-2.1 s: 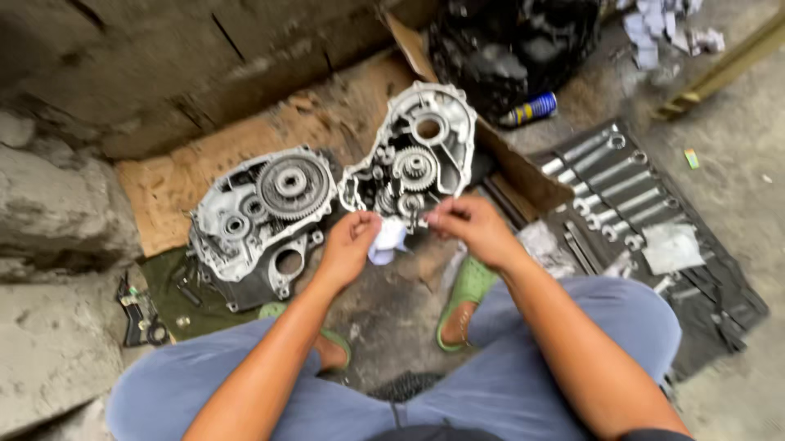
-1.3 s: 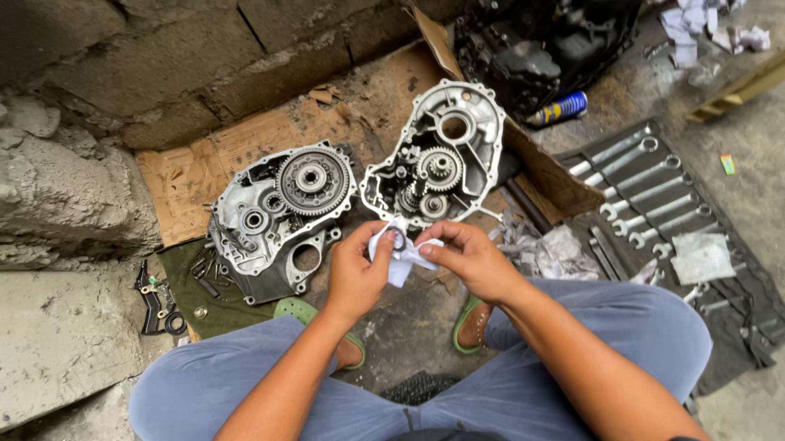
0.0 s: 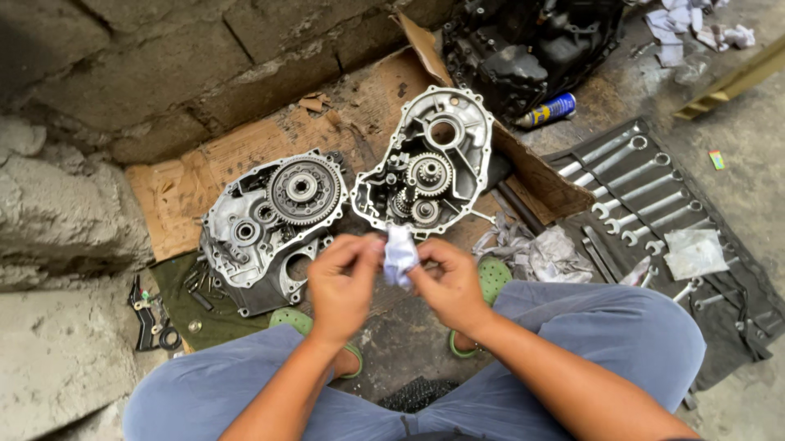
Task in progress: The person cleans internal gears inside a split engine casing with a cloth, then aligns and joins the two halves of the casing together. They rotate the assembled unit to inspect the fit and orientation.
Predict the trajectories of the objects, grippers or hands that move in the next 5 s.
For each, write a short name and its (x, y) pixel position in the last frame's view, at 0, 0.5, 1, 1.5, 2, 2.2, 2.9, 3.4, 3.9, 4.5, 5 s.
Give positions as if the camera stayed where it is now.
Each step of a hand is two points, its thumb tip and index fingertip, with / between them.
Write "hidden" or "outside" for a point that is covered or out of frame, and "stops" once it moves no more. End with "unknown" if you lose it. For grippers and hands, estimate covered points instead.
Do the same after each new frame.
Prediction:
small white cloth: (400, 255) (427, 197) (424, 198) (417, 201) (426, 200) (422, 199) (423, 195) (424, 192) (417, 202) (416, 205) (398, 201)
thin metal ring washer: (331, 232) (277, 227) (274, 233) (283, 230) (266, 234) (281, 235) (282, 233) (263, 232) (236, 224) (252, 221) (245, 227)
left hand: (375, 243)/(381, 238) (265, 227)/(272, 220) (262, 235)/(268, 227) (271, 234)/(276, 227) (257, 236)/(261, 229) (270, 236)/(275, 227) (273, 235)/(278, 228) (252, 233)/(260, 225) (225, 225)/(231, 217) (243, 225)/(248, 217) (233, 232)/(237, 224)
right hand: (410, 268)/(407, 263) (431, 192)/(435, 193) (420, 206)/(419, 202) (411, 215)/(404, 200) (433, 205)/(424, 195) (430, 204)/(420, 194) (405, 214)/(403, 193) (432, 191)/(432, 185) (421, 211)/(420, 205) (421, 200)/(422, 192) (400, 201)/(406, 203)

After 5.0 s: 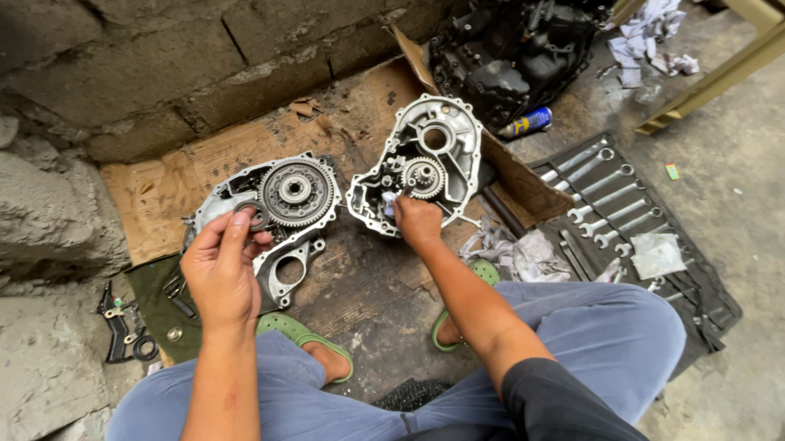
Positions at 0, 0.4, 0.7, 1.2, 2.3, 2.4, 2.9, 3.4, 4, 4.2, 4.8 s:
small white cloth: (391, 202) (388, 205) (403, 213) (418, 198) (417, 194) (406, 194) (406, 191) (404, 199) (402, 163) (403, 165) (380, 176)
thin metal ring washer: (251, 217) (253, 224) (248, 223) (259, 221) (270, 212) (270, 214) (258, 211) (259, 215) (246, 216) (229, 217) (241, 214)
left hand: (240, 221)/(243, 214) (240, 228)/(242, 219) (237, 227)/(240, 218) (249, 225)/(253, 217) (263, 215)/(267, 207) (261, 216)/(267, 209) (247, 216)/(252, 209) (252, 219)/(258, 211) (236, 218)/(242, 210) (220, 221)/(224, 212) (228, 219)/(231, 210)
right hand: (393, 203)/(399, 204) (396, 205)/(398, 203) (417, 208)/(417, 203) (410, 190)/(410, 185) (417, 192)/(418, 182) (410, 195)/(413, 181) (401, 198)/(408, 191) (405, 201)/(408, 188) (400, 164)/(401, 153) (399, 157)/(406, 159) (381, 164)/(384, 161)

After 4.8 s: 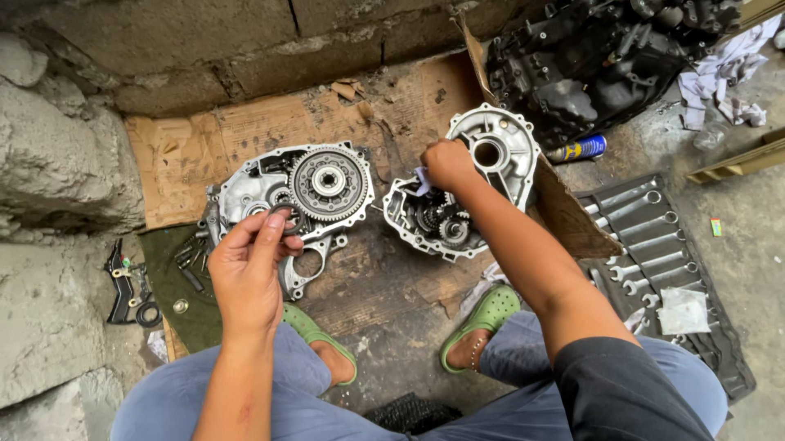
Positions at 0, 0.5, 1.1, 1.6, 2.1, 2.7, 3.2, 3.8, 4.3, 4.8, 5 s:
small white cloth: (423, 181) hidden hidden hidden (478, 162) (537, 271) stops
thin metal ring washer: (288, 219) (274, 221) (262, 223) (272, 220) (337, 216) (464, 231) (460, 211) (449, 203) (443, 212) stops
left hand: (275, 223)/(278, 212) (265, 225)/(269, 215) (252, 227)/(259, 217) (260, 226)/(268, 214) (329, 220)/(334, 214) (450, 227)/(450, 226) (454, 206)/(452, 202) (447, 191)/(449, 189) (439, 201)/(439, 201) stops
right hand: (427, 169)/(431, 166) (414, 189)/(418, 188) (421, 167)/(425, 169) (416, 201)/(423, 200) (492, 169)/(492, 157) (489, 237)/(483, 229) (473, 206)/(470, 204) (457, 196)/(455, 196) (451, 201)/(448, 203) (451, 208)/(453, 211) (450, 209)/(454, 214)

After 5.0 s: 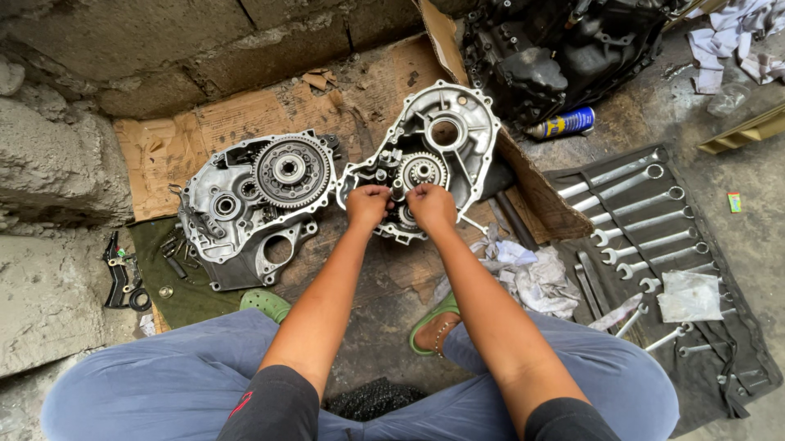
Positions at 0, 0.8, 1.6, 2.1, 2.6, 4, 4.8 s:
left hand: (393, 185)/(394, 187) (404, 200)/(392, 185) (404, 200)/(391, 189) (411, 171)/(408, 181) (407, 159)/(393, 186) (405, 154)/(407, 186) (405, 202)/(389, 191)
right hand: (406, 190)/(413, 195) (430, 179)/(438, 188) (417, 169)/(431, 157) (524, 117)/(524, 110) (619, 162)/(586, 161) (593, 179)/(565, 175) (551, 190)/(541, 172)

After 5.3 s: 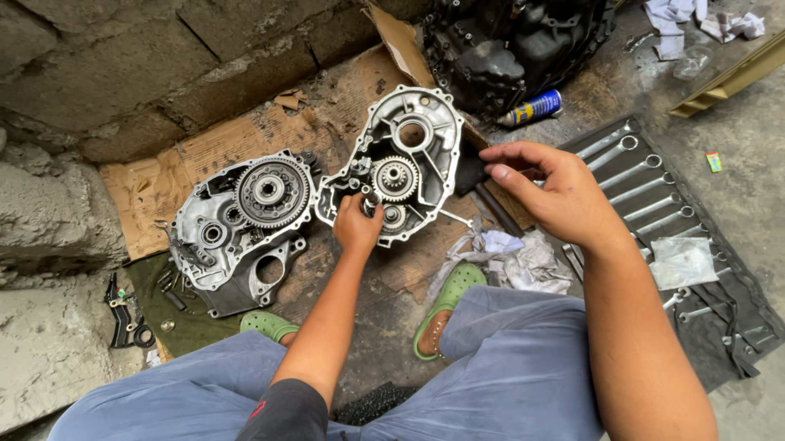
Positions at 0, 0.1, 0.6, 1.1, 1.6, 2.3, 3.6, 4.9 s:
left hand: (381, 206)/(366, 197) (380, 206)/(365, 196) (341, 227)/(346, 226) (327, 237)/(327, 239) (272, 286)/(271, 290) (122, 206)/(153, 212) (305, 282)/(285, 276) (294, 271)/(282, 274)
right hand: (497, 173)/(488, 157) (503, 168)/(492, 154) (503, 163)/(495, 152) (482, 153)/(475, 143) (405, 166)/(399, 155) (468, 168)/(461, 157) (463, 184)/(455, 168) (448, 170)/(440, 158)

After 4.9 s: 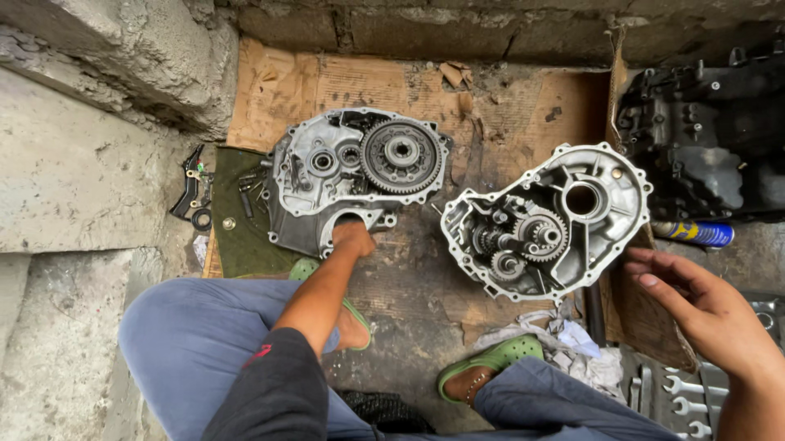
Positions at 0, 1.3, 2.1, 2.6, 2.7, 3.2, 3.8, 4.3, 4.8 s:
aluminium casing half with large ring gear: (355, 176) (355, 148) (367, 122) (345, 232) (349, 250) (343, 277) (401, 346) (506, 331) (555, 298)
left hand: (374, 241)/(360, 234) (364, 190)/(362, 186) (374, 168)/(365, 167) (351, 232)/(336, 238) (338, 242)/(326, 251) (308, 303)/(296, 313) (309, 346)/(290, 338) (488, 212)/(428, 222) (493, 208)/(454, 211)
right hand: (645, 283)/(634, 257) (615, 273)/(607, 240) (534, 279)/(529, 262) (438, 352)/(416, 358) (428, 335)/(394, 336) (415, 256)/(373, 253) (433, 313)/(397, 296) (593, 376)/(565, 350) (639, 382)/(592, 358)

